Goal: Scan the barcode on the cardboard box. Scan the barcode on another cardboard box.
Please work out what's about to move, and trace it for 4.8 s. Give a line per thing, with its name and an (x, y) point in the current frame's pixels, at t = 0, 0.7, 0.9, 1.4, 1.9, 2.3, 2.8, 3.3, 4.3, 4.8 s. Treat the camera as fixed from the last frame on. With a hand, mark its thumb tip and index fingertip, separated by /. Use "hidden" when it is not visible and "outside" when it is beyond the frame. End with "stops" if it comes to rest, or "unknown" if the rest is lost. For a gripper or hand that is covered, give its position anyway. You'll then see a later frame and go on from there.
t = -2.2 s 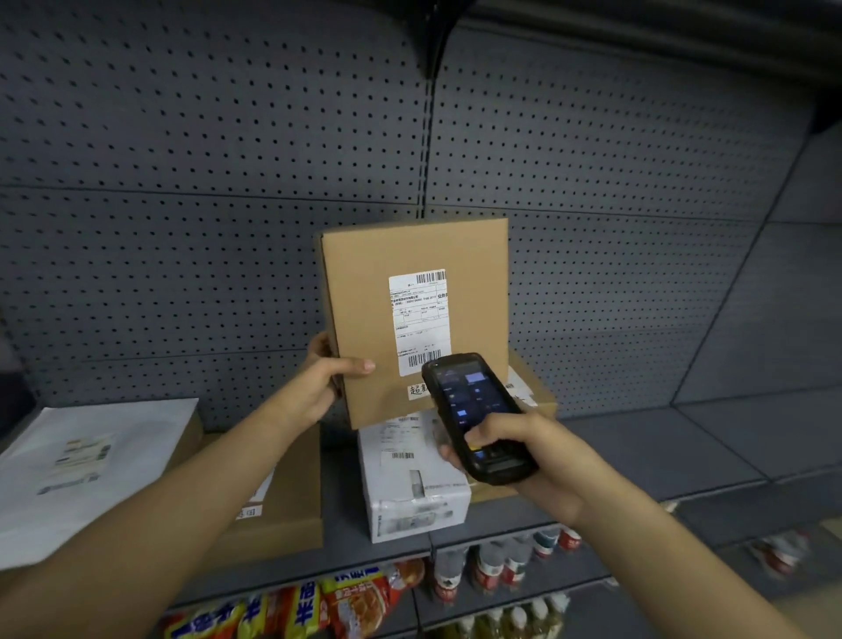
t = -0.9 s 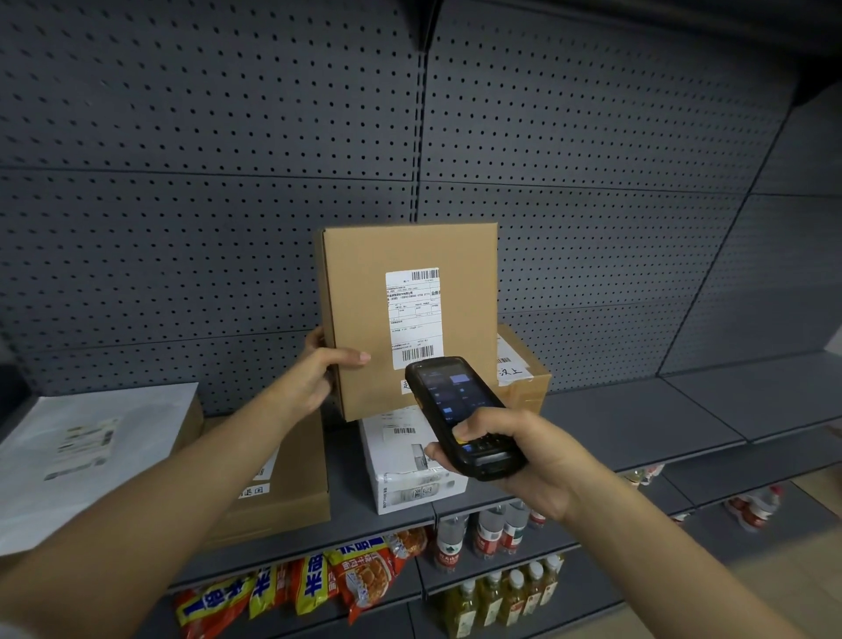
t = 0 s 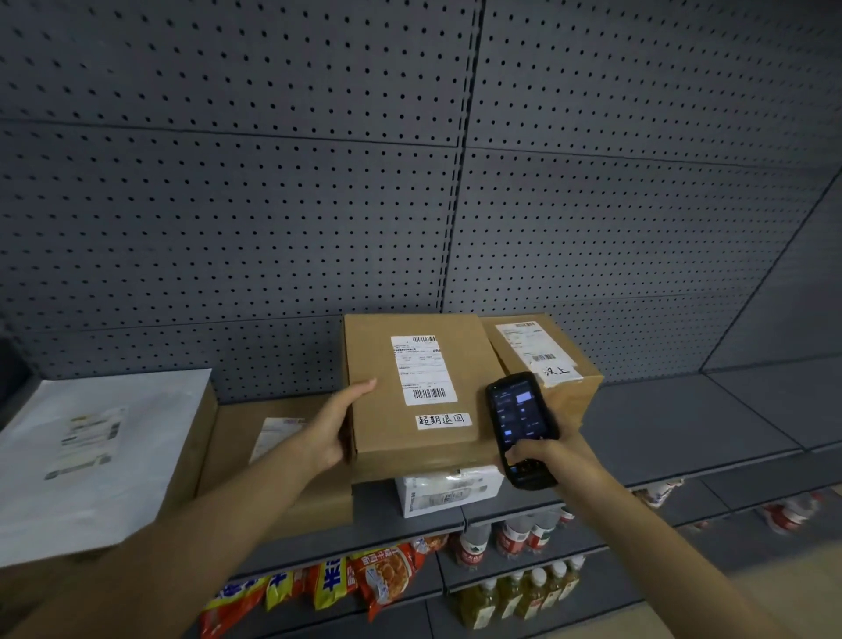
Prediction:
black handheld barcode scanner: (524, 430) (505, 427) (500, 421) (428, 392) (316, 446) (332, 464) (350, 476) (354, 499) (345, 465) (389, 406)
flat brown cardboard box with shipping label: (421, 390) (432, 402) (436, 399) (431, 420) stops
flat brown cardboard box with shipping label: (270, 461) (270, 461) (270, 461) (270, 461) (270, 461) (281, 461) (299, 474) (294, 497) (266, 439) (335, 269)
left hand: (381, 384)/(387, 390) (399, 393)/(400, 407) (399, 390)/(406, 402) (341, 388)/(334, 399) (259, 451)/(233, 447) (271, 448)/(230, 444) (257, 481)/(236, 500) (253, 514)/(211, 545) (206, 503)/(212, 486) (266, 369)/(272, 329)
right hand: (502, 458)/(515, 414) (499, 450)/(497, 415) (493, 445)/(493, 406) (415, 419)/(423, 378) (298, 475)/(313, 433) (312, 486)/(331, 452) (330, 500)/(356, 462) (344, 528)/(354, 480) (324, 507)/(345, 440) (363, 441)/(354, 390)

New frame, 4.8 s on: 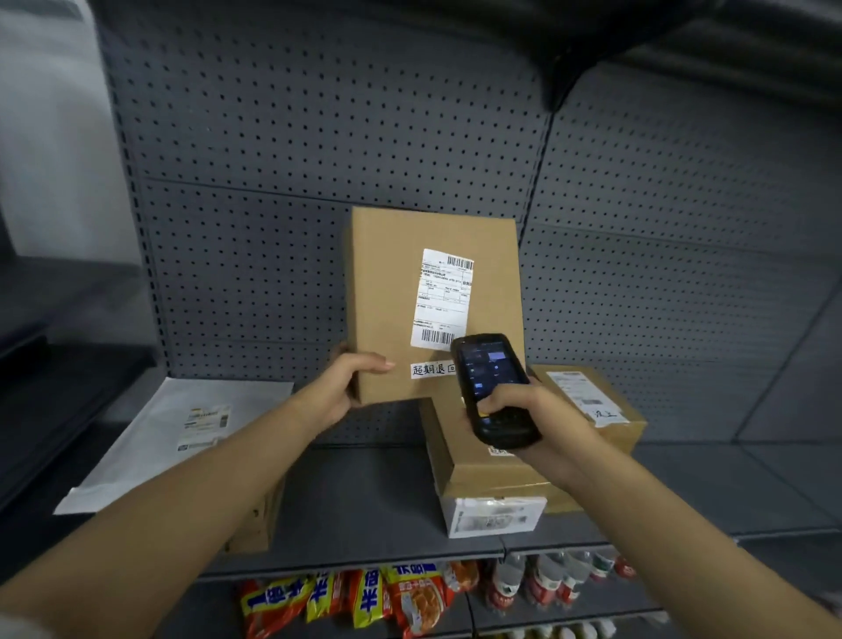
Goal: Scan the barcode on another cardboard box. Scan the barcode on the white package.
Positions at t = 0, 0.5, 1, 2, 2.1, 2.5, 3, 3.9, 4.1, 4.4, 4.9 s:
black handheld barcode scanner: (496, 390) (532, 406) (526, 412) (494, 413) (490, 412) (487, 410) (566, 422) (559, 414) (537, 399) (446, 382) (265, 429)
flat brown cardboard box with shipping label: (435, 304) (476, 310) (463, 316) (447, 331) (446, 332) (449, 333) (476, 387) (492, 403) stops
white padded mailer: (184, 435) (184, 435) (184, 435) (184, 435) (184, 435) (184, 435) (184, 435) (184, 435) (184, 435) (184, 435) (208, 450)
left hand: (396, 366)/(385, 344) (428, 382)/(399, 334) (424, 390)/(394, 346) (408, 398)/(383, 358) (407, 398)/(382, 359) (410, 390)/(405, 372) (463, 385)/(453, 397) (474, 397)/(457, 421) (452, 395)/(430, 418) (362, 398)/(358, 399) (146, 439)/(126, 433)
right hand: (480, 410)/(469, 380) (527, 421)/(491, 397) (520, 429)/(485, 406) (486, 422)/(463, 410) (483, 420)/(460, 408) (473, 420)/(455, 407) (541, 441)/(557, 413) (547, 429)/(547, 407) (523, 417)/(529, 390) (431, 401)/(436, 374) (245, 448)/(252, 430)

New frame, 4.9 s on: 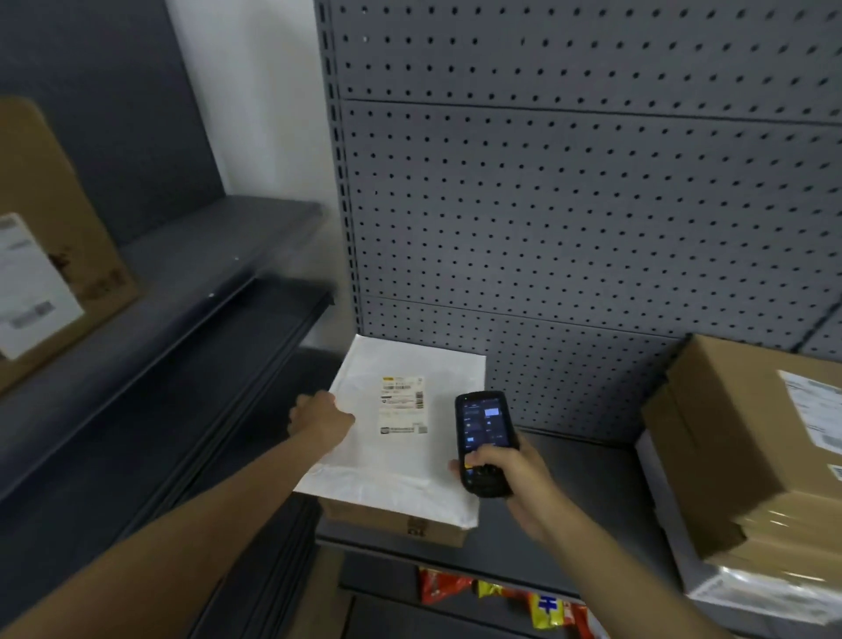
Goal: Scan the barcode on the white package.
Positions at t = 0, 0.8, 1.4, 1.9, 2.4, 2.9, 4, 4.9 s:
black handheld barcode scanner: (487, 443) (517, 452) (613, 389) (668, 383) (651, 381) (650, 385) (639, 379) (611, 370)
white padded mailer: (401, 426) (435, 398) (554, 282) (575, 278) (566, 281) (570, 286) (561, 290) (547, 288)
left hand: (350, 414)/(329, 400) (374, 384)/(369, 372) (473, 305)/(475, 292) (488, 301)/(486, 291) (479, 303)/(476, 293) (485, 307)/(480, 293) (477, 308)/(474, 296) (465, 308)/(461, 296)
right hand: (466, 467)/(469, 438) (490, 471)/(502, 438) (597, 419)/(550, 363) (648, 413)/(589, 353) (634, 410)/(581, 354) (637, 413)/(580, 359) (626, 403)/(571, 359) (597, 391)/(550, 357)

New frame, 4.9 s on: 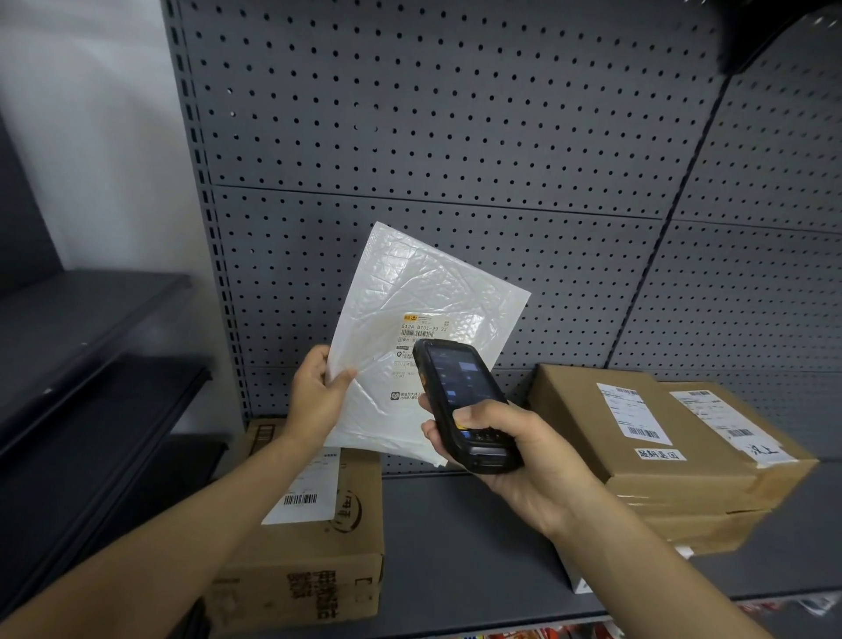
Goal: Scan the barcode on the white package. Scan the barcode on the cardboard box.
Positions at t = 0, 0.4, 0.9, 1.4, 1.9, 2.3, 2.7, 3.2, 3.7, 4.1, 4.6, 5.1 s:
black handheld barcode scanner: (467, 406) (462, 409) (561, 386) (752, 401) (735, 420) (714, 422) (692, 403) (463, 422) (364, 496) (393, 512) (528, 590) outside
white padded mailer: (421, 343) (419, 343) (470, 321) (600, 355) (638, 441) (626, 450) (639, 424) stops
cardboard carton with black Chinese print: (303, 519) (303, 519) (303, 519) (303, 519) (303, 519) (303, 519) (303, 519) (303, 519) (292, 498) (308, 499) (432, 554) (504, 616)
left hand: (352, 368)/(347, 358) (352, 368)/(346, 358) (407, 347)/(401, 339) (570, 358)/(561, 348) (614, 419)/(598, 413) (597, 435)/(578, 431) (570, 432)/(568, 429) (383, 458)/(377, 444) (249, 493)/(228, 479) (286, 510)/(262, 494) (396, 584)/(357, 530) outside/(410, 593)
right hand: (457, 424)/(424, 402) (449, 428)/(420, 401) (537, 412)/(536, 375) (739, 406)/(717, 384) (726, 428)/(704, 412) (706, 432)/(687, 410) (680, 422)/(667, 392) (454, 452)/(452, 412) (339, 520)/(358, 489) (370, 551)/(391, 495) outside/(522, 556) outside/(583, 623)

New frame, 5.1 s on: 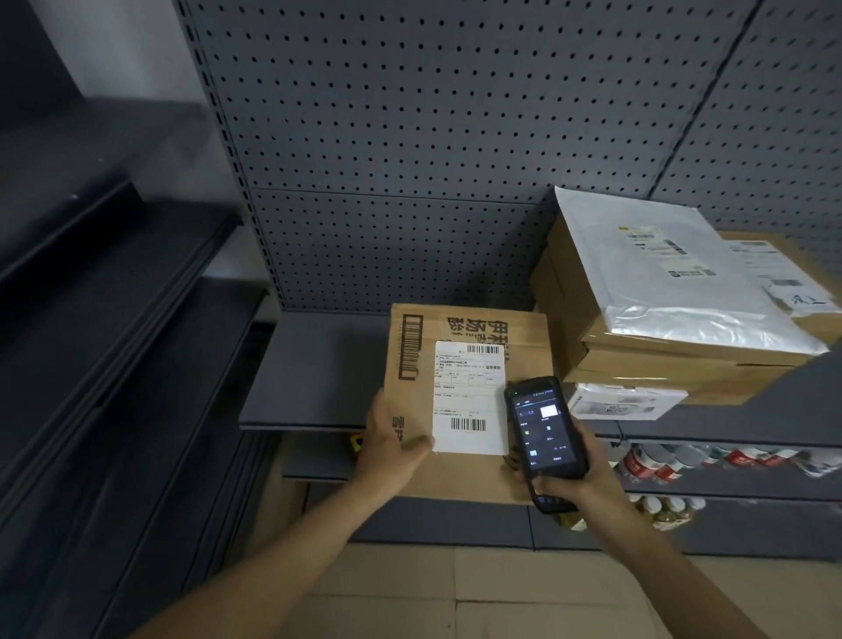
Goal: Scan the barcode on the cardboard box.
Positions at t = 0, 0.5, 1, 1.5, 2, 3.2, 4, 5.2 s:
black handheld barcode scanner: (547, 443) (537, 434) (514, 519) (509, 538) (501, 538) (515, 532) (544, 423) (547, 345)
cardboard carton with black Chinese print: (467, 401) (466, 402) (469, 411) (467, 413) (469, 412) (467, 411) (460, 380) (478, 318)
left hand: (432, 439)/(392, 384) (433, 440)/(392, 371) (427, 450)/(384, 383) (424, 455)/(385, 391) (425, 453)/(383, 389) (426, 453)/(387, 386) (419, 384)/(395, 347) (441, 316)/(421, 292)
right hand: (533, 496)/(547, 421) (521, 488)/(544, 406) (488, 544)/(471, 506) (486, 552)/(467, 512) (475, 557)/(463, 520) (492, 552)/(481, 516) (525, 461)/(546, 404) (522, 376)/(554, 331)

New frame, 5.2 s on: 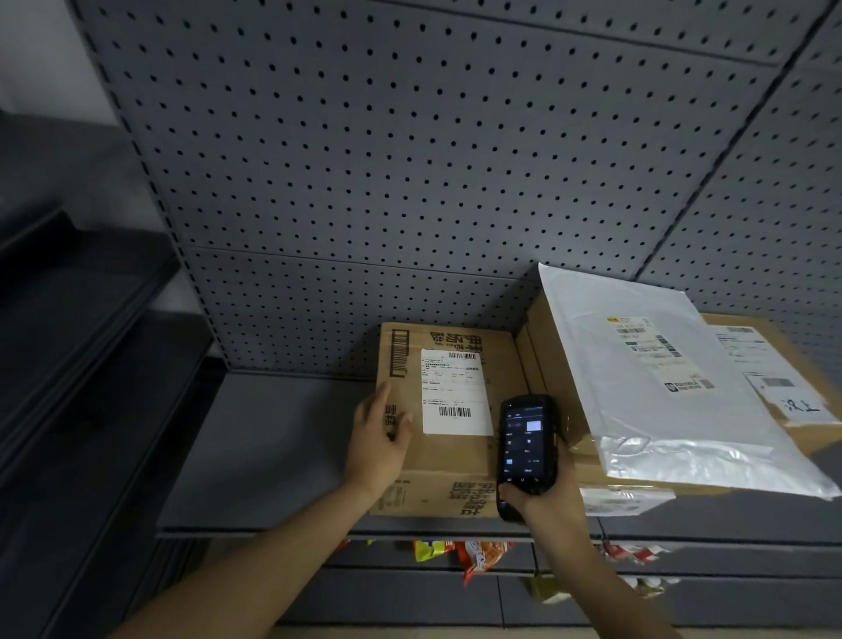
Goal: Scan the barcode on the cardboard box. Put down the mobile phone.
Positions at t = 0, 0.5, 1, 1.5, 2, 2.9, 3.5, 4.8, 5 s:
black handheld barcode scanner: (528, 456) (498, 450) (663, 463) outside hidden outside outside outside outside
cardboard carton with black Chinese print: (450, 411) (443, 424) (463, 449) (463, 449) hidden hidden hidden hidden hidden
left hand: (407, 412)/(385, 377) (398, 407)/(386, 374) (533, 373)/(532, 328) outside outside outside outside outside outside
right hand: (498, 496)/(536, 436) (469, 477)/(501, 425) (618, 517)/(646, 424) outside unknown

